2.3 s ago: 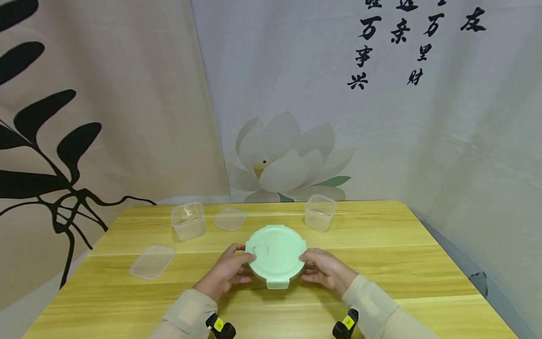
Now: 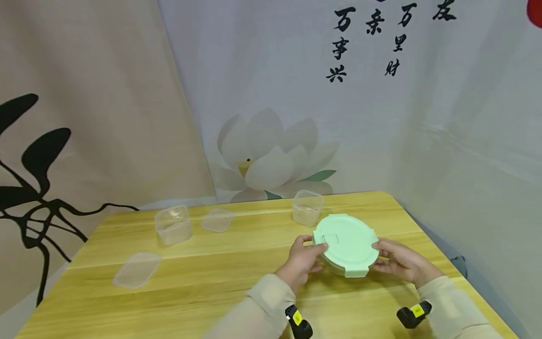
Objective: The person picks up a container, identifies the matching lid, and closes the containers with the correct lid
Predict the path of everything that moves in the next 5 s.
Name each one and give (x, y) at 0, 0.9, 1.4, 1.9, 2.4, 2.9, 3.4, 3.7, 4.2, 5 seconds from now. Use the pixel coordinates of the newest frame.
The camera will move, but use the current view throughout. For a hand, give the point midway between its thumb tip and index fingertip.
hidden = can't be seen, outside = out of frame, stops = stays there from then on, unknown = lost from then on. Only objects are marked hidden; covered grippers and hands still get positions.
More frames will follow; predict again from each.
round container with mint green lid: (346, 245) (361, 244) (365, 243) (369, 243) (368, 242) (367, 243) (366, 235) stops
left hand: (315, 240) (331, 239) (334, 240) (338, 243) (339, 243) (336, 242) (322, 236) (311, 225) (290, 216) (280, 205)
right hand: (363, 244) (380, 248) (382, 249) (386, 249) (386, 248) (386, 245) (394, 232) (397, 222) (378, 198) (338, 185)

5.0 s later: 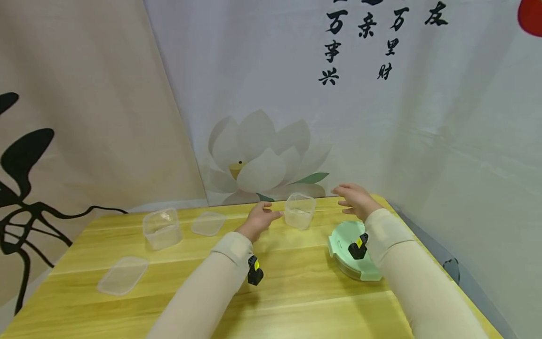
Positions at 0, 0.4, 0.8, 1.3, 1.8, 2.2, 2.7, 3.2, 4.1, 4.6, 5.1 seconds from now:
small clear square container: (300, 211) (300, 211) (300, 211) (300, 211) (299, 210) (297, 211) (292, 212) (282, 215) (273, 233) (265, 244) (260, 254)
left hand: (272, 208) (272, 206) (273, 203) (276, 204) (277, 204) (281, 206) (274, 207) (264, 211) (254, 234) (245, 246) (240, 258)
right hand: (330, 188) (323, 187) (316, 191) (309, 198) (307, 202) (308, 203) (302, 203) (292, 205) (283, 221) (275, 231) (269, 242)

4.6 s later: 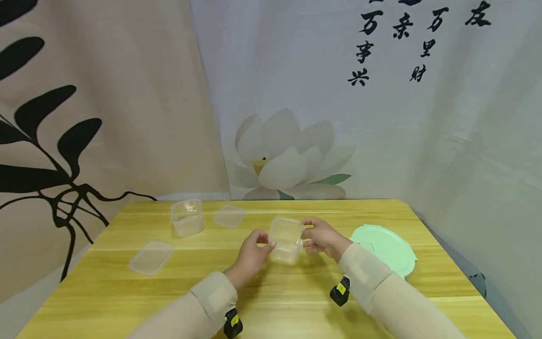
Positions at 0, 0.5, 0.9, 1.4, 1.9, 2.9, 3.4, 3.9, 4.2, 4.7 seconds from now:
small clear square container: (286, 240) (281, 250) (280, 255) stops
left hand: (267, 241) (262, 252) (260, 256) (257, 254) (258, 242) (259, 249) (259, 251) (258, 251) (254, 250) (230, 229)
right hand: (296, 228) (290, 238) (289, 244) (291, 243) (292, 248) stops

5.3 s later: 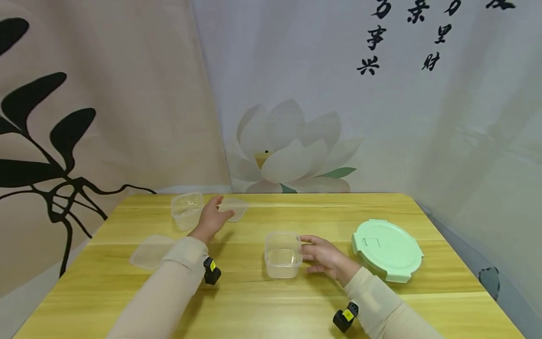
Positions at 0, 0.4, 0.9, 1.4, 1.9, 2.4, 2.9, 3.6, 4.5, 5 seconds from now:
small clear square lid: (233, 210) (233, 210) (232, 209) (232, 209) (233, 209) (235, 211) (237, 212) (238, 216) (241, 215) (245, 216)
left hand: (224, 203) (222, 202) (220, 204) (223, 207) (224, 209) (224, 211) (225, 212) (227, 216) (230, 215) (234, 213)

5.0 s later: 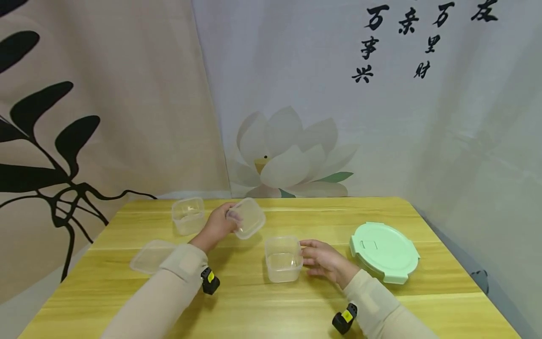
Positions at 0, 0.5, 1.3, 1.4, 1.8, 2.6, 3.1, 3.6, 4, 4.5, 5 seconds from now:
small clear square lid: (246, 218) (252, 218) (262, 219) (265, 220) (274, 223) (284, 232) (282, 236) (280, 236) (282, 236) (285, 238) (286, 242)
left hand: (234, 216) (240, 216) (252, 216) (254, 217) (260, 222) (265, 231) (266, 234) (265, 235) (262, 233) (257, 231) (262, 230)
right hand: (294, 248) (299, 244) (303, 224) (302, 223) (294, 220) (284, 223) (286, 225) (285, 224) (287, 223) (291, 224) (291, 227)

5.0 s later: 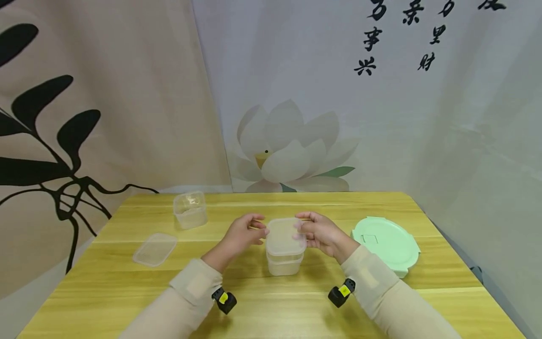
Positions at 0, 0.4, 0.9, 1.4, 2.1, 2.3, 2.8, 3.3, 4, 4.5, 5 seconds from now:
left hand: (262, 224) (264, 228) (264, 230) (264, 230) (265, 232) (265, 232) (264, 234) (264, 235) (265, 241) (266, 245) (268, 246)
right hand: (291, 221) (290, 224) (288, 224) (287, 226) (288, 227) (288, 227) (287, 228) (286, 230) (290, 231) (292, 240) (291, 246)

